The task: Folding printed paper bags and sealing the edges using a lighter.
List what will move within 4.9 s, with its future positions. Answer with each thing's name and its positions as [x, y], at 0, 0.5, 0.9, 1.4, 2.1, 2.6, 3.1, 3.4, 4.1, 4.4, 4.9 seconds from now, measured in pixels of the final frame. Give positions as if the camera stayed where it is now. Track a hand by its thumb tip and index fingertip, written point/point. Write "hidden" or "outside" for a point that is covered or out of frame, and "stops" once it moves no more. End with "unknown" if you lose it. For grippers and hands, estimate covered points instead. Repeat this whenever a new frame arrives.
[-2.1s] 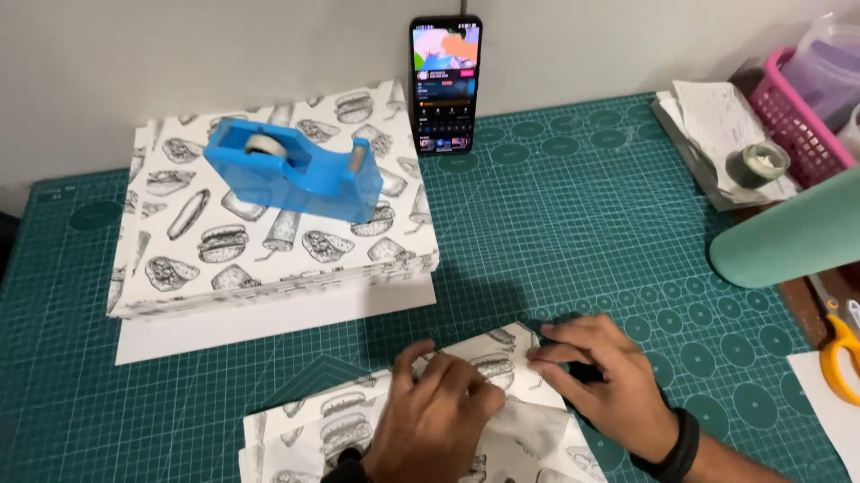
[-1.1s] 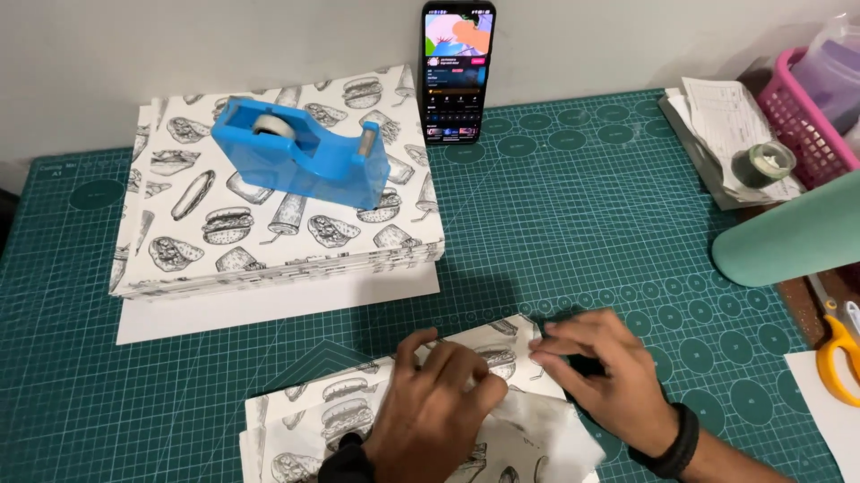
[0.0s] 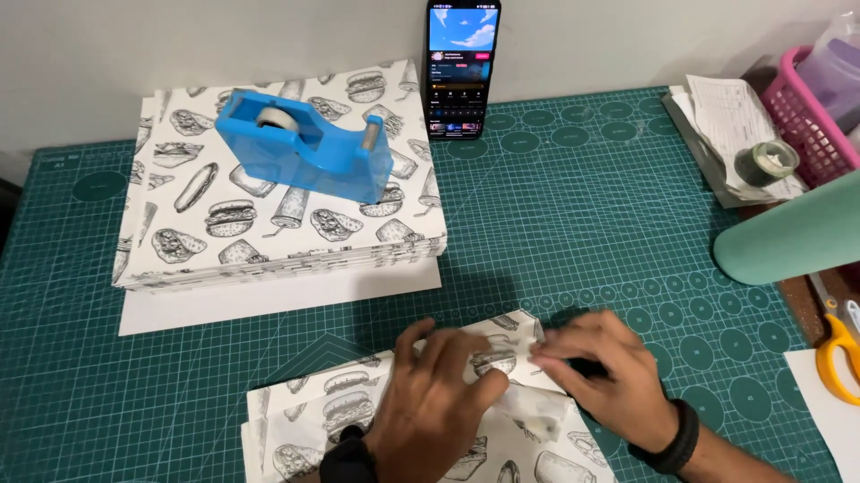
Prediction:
left hand: [488, 376]/[489, 385] [482, 374]/[486, 388] [488, 371]/[495, 374] [477, 373]/[487, 384] [475, 369]/[489, 385] [475, 374]/[486, 382] [463, 372]/[492, 375] [479, 373]/[484, 381] [475, 373]/[489, 384] stops
right hand: [540, 370]/[551, 342] [541, 364]/[553, 337] [536, 359]/[546, 326] [545, 376]/[563, 341] [563, 363]/[569, 339] [540, 363]/[556, 331] [539, 356]/[548, 325] [552, 375]/[568, 354] [559, 366]/[569, 344] [537, 358]/[546, 329] [535, 358]/[546, 325]

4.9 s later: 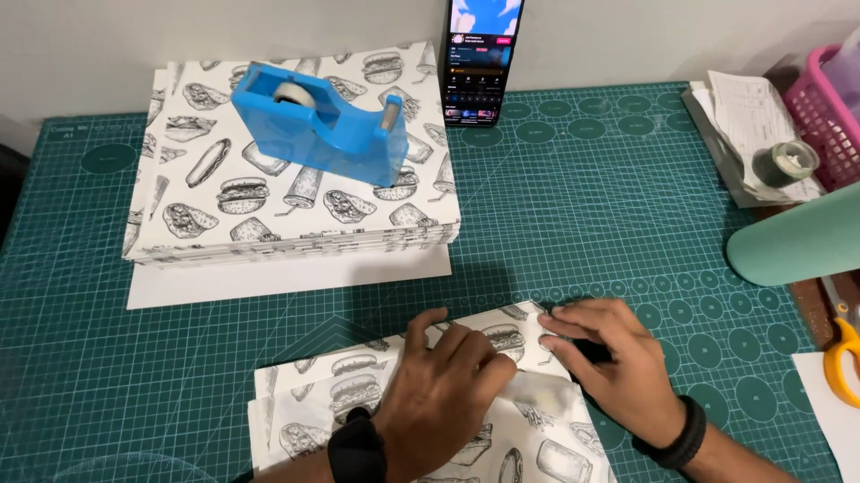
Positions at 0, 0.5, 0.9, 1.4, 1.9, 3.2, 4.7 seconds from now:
left hand: [481, 358]/[502, 367] [476, 363]/[509, 367] [491, 362]/[502, 367] [485, 364]/[499, 369] [480, 360]/[495, 375] [498, 370]/[496, 376] [499, 376]/[501, 359]
right hand: [545, 349]/[558, 318] [558, 345]/[565, 316] [562, 360]/[575, 338] [551, 358]/[567, 327] [545, 351]/[558, 316] [546, 354]/[559, 322] [565, 351]/[572, 331]

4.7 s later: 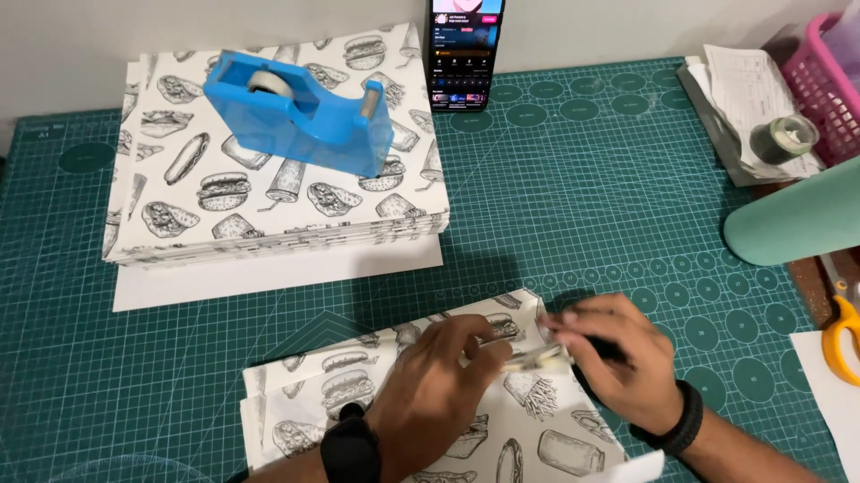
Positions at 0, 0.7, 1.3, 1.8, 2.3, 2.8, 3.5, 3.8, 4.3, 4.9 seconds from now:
left hand: [494, 368]/[495, 351] [485, 357]/[489, 369] [494, 359]/[497, 371] [493, 359]/[494, 367] [478, 355]/[510, 355] [493, 357]/[506, 358] [488, 352]/[499, 363] [498, 354]/[492, 366] [483, 354]/[494, 367] [483, 358]/[494, 365]
right hand: [561, 341]/[567, 320] [560, 349]/[574, 327] [562, 347]/[578, 321] [553, 347]/[570, 315] [543, 335]/[554, 299] [570, 348]/[574, 327] [569, 336]/[571, 308] [547, 338]/[557, 306] [545, 337]/[553, 302] [547, 338]/[553, 311]

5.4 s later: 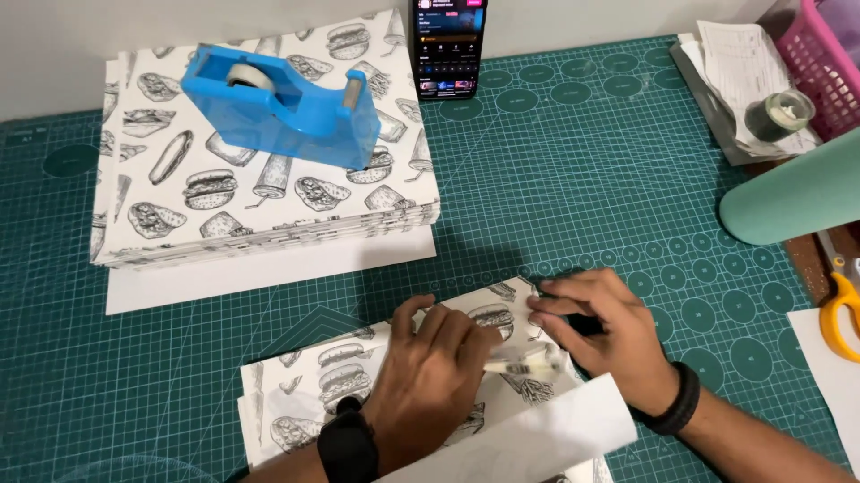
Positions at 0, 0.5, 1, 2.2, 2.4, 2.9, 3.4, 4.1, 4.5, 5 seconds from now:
left hand: [471, 344]/[490, 345] [468, 345]/[492, 349] [483, 346]/[495, 340] [475, 346]/[490, 348] [479, 350]/[495, 352] [475, 356]/[496, 347] [466, 353]/[496, 343] [472, 350]/[490, 345] [472, 353]/[499, 343] [493, 348]/[494, 345]
right hand: [536, 323]/[545, 290] [562, 327]/[565, 303] [554, 333]/[563, 315] [554, 335]/[565, 315] [540, 325]/[549, 287] [542, 323]/[549, 292] [535, 324]/[543, 296] [539, 326]/[550, 302] [540, 320]/[547, 285] [549, 319]/[553, 294]

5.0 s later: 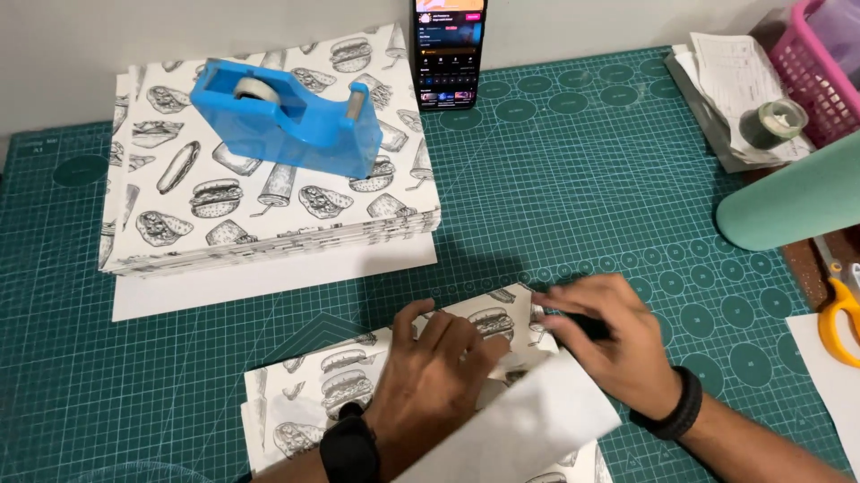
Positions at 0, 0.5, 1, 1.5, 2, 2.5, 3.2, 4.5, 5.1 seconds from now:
bunch of food-print paper sheets: [433, 416] [432, 417] [432, 418] [434, 416] [434, 418] [434, 418] [434, 417] [441, 452] outside
left hand: [494, 353]/[494, 350] [469, 353]/[493, 356] [477, 352]/[491, 349] [476, 354]/[488, 352] [494, 361]/[489, 353] [477, 355]/[487, 361] [485, 353]/[488, 348] [491, 373]/[496, 343] [419, 473]/[404, 437]
right hand: [549, 324]/[552, 299] [557, 333]/[562, 311] [553, 338]/[561, 319] [550, 335]/[559, 316] [546, 333]/[549, 307] [539, 333]/[546, 300] [549, 339]/[558, 316] [545, 403]/[537, 382] [561, 482]/[512, 452]

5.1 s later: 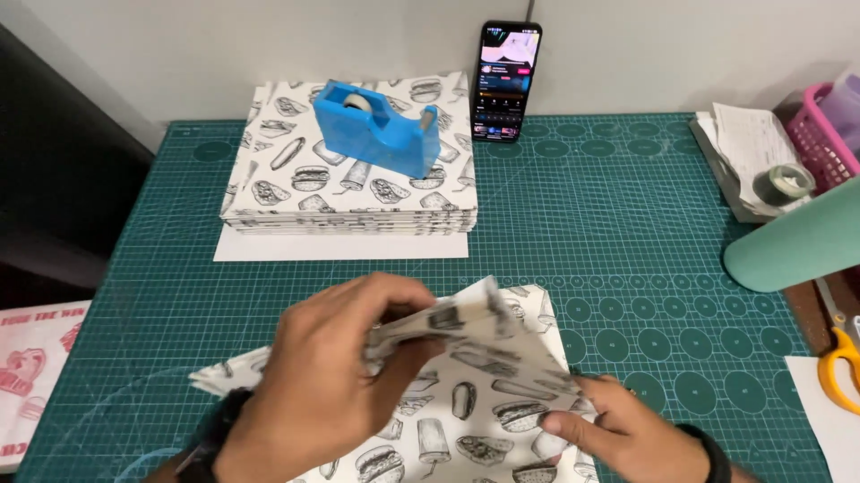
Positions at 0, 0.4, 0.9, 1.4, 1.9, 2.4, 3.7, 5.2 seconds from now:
bunch of food-print paper sheets: [410, 402] [419, 405] [361, 394] [181, 375] [181, 359] [200, 352] [167, 356] [174, 358]
left hand: [439, 340]/[433, 311] [390, 322]/[400, 303] [305, 294]/[306, 293] [82, 313]/[89, 318] [113, 279]/[120, 282] [140, 262]/[121, 251] [238, 301]/[229, 262] [278, 266]/[272, 244]
right hand: [545, 418]/[509, 398] [537, 420]/[514, 394] [550, 398]/[516, 361] [559, 378]/[532, 357] [558, 382]/[533, 362] [502, 391]/[477, 367] [259, 339]/[261, 315] [257, 415]/[223, 387]

